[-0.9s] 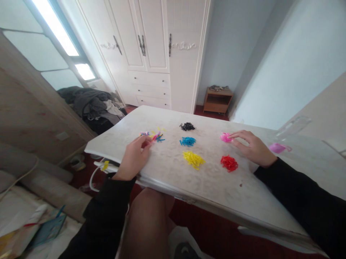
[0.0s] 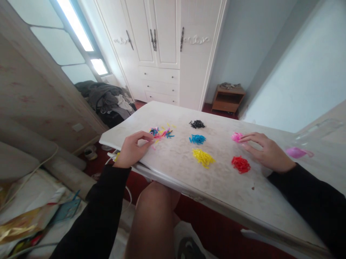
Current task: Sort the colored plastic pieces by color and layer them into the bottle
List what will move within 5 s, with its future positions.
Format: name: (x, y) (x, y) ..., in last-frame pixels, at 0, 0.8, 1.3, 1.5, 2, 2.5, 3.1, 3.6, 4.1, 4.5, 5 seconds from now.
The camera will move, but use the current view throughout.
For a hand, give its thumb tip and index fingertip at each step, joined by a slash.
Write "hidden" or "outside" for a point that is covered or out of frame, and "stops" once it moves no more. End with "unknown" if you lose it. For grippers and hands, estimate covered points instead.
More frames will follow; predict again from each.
pink plastic piece: (153, 140) (194, 153) (224, 157) (231, 157) (240, 135) hidden hidden hidden hidden hidden hidden
red plastic piece: hidden hidden (222, 158) (222, 154) (215, 142) (222, 144) (223, 147) (221, 149) (221, 150) (222, 151) (224, 148)
black plastic piece: hidden hidden (225, 158) (223, 154) (216, 143) (223, 146) (224, 145) (223, 148) (220, 146) (220, 146) (197, 118)
left hand: (152, 142)/(153, 141) (193, 154)/(193, 155) (222, 158)/(224, 158) (221, 153)/(221, 153) (217, 142)/(212, 141) (221, 145)/(215, 141) (222, 148)/(217, 144) (222, 148)/(217, 145) (220, 146)/(214, 144) (220, 146)/(214, 144) (196, 118)/(195, 117)
right hand: (242, 144)/(239, 143) (236, 157)/(230, 153) (238, 186)/(223, 165) (240, 170)/(231, 159) (243, 140)/(240, 137) (234, 164)/(226, 153) (233, 168)/(223, 152) (232, 168)/(222, 151) (231, 172)/(219, 155) (231, 172)/(220, 155) (234, 168)/(223, 151)

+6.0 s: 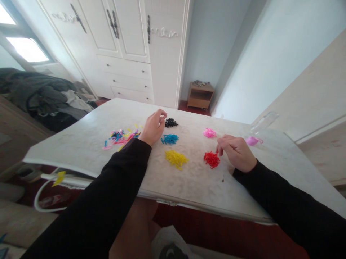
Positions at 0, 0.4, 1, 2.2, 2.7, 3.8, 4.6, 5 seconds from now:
blue plastic piece: hidden hidden hidden (130, 128) (131, 123) (177, 148) (197, 150) (198, 152)
pink plastic piece: hidden hidden hidden (131, 129) (132, 125) (180, 148) (194, 149) (195, 151)
left hand: (163, 122)/(167, 117) (164, 124)/(169, 121) (135, 131)/(135, 130) (127, 132)/(130, 127) (129, 127)/(132, 123) (179, 150)/(177, 148) (193, 151)/(194, 151) (192, 153)/(194, 153)
right hand: (218, 139)/(221, 157) (220, 138)/(221, 154) (220, 141)/(216, 153) (216, 146)/(213, 157) (215, 147)/(212, 158) (203, 165)/(194, 160) (205, 164)/(193, 155) (205, 164)/(193, 156)

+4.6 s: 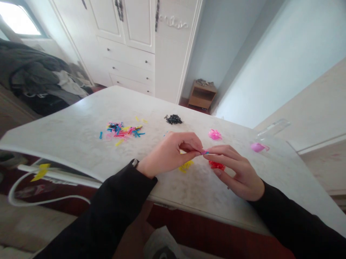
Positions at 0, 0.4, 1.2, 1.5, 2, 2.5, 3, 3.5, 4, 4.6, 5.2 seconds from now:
blue plastic piece: (207, 153) (208, 155) (202, 153) (203, 153) (200, 151) (199, 151) (199, 150) (200, 151) (201, 148) (192, 140) (176, 133)
pink plastic piece: (204, 152) (205, 154) (203, 153) (204, 152) (202, 150) (200, 150) (200, 150) (201, 151) (199, 153) (202, 149) (218, 134)
left hand: (203, 154)/(204, 154) (201, 156)/(203, 156) (200, 156)/(199, 155) (201, 156)/(201, 154) (202, 153)/(199, 153) (201, 157)/(199, 152) (199, 153)/(196, 149) (197, 153)/(195, 146) (197, 152)/(196, 152) (194, 141)/(186, 140) (177, 131)/(174, 134)
right hand: (214, 169)/(203, 159) (214, 169)/(202, 160) (215, 169)/(204, 155) (213, 171)/(202, 155) (211, 173)/(200, 152) (209, 174)/(199, 150) (210, 174)/(200, 152) (212, 174)/(202, 153) (211, 176)/(200, 156) (214, 166)/(204, 150) (222, 139)/(218, 135)

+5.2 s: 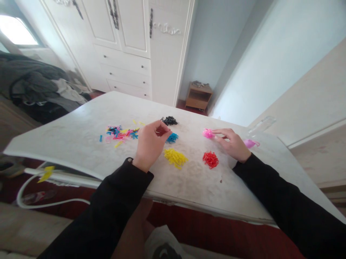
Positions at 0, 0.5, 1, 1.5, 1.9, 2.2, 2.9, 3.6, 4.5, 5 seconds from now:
yellow plastic piece: hidden hidden hidden (138, 128) (136, 125) (136, 123) (134, 121) (156, 131) (183, 156) (191, 170)
black plastic piece: hidden hidden hidden hidden (135, 133) (136, 131) (135, 128) (157, 134) (181, 148) (186, 147)
red plastic piece: hidden hidden hidden hidden hidden hidden (133, 125) (156, 135) (179, 148) (185, 147)
left hand: (171, 132)/(169, 134) (166, 134)/(168, 133) (132, 124)/(132, 125) (137, 131)/(135, 132) (133, 127)/(133, 128) (133, 125)/(132, 125) (134, 121)/(131, 121) (160, 134)/(157, 132) (181, 151)/(182, 150) (185, 150)/(188, 151)
right hand: (215, 137)/(211, 134) (215, 138)/(212, 137) (215, 139)/(211, 140) (213, 141)/(211, 143) (214, 140)/(211, 144) (214, 141)/(211, 144) (213, 142)/(210, 146) (212, 143)/(210, 147) (211, 148)/(208, 150) (208, 163)/(202, 162)

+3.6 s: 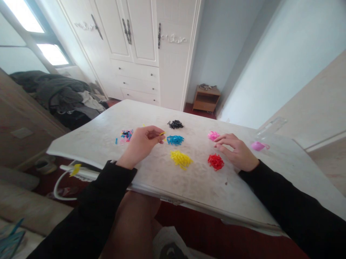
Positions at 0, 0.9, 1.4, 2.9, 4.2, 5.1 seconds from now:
yellow plastic piece: (162, 134) (187, 157) (195, 171) (195, 171) hidden hidden
black plastic piece: (164, 137) (185, 150) (190, 149) (192, 153) (192, 149) (195, 153)
red plastic piece: (163, 137) (184, 150) (189, 149) (196, 155) (221, 153) (224, 171)
left hand: (166, 137)/(164, 135) (185, 153)/(187, 152) (189, 152)/(192, 152) (194, 155)/(194, 152) (193, 153)/(192, 151) (193, 154)/(196, 154)
right hand: (217, 145)/(214, 149) (215, 150)/(212, 152) (211, 164)/(206, 163) (204, 173)/(192, 157) (221, 146)/(221, 157) (219, 157)/(220, 166)

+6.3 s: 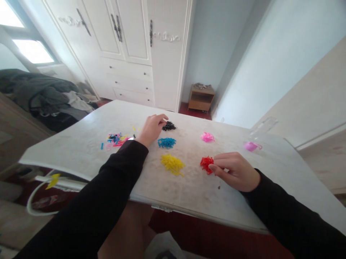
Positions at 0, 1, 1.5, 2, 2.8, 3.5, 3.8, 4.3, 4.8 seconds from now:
blue plastic piece: hidden (190, 147) (190, 148) (191, 145) (168, 136) hidden hidden hidden hidden
yellow plastic piece: hidden hidden hidden hidden (141, 130) (142, 129) (142, 128) (159, 134) (167, 156)
left hand: (166, 123)/(170, 121) (189, 144)/(193, 138) (189, 147)/(194, 139) (188, 143)/(188, 138) (165, 136)/(170, 131) (141, 132)/(141, 130) (139, 131)/(142, 130) (157, 135)/(157, 136) (167, 155)/(168, 156)
right hand: (210, 166)/(221, 178) (198, 164)/(189, 151) (197, 167)/(188, 153) (199, 166)/(190, 151) (202, 167)/(195, 164) (204, 169)/(198, 168) (204, 169)/(199, 169) (205, 169)/(200, 170) (204, 171)/(200, 172)

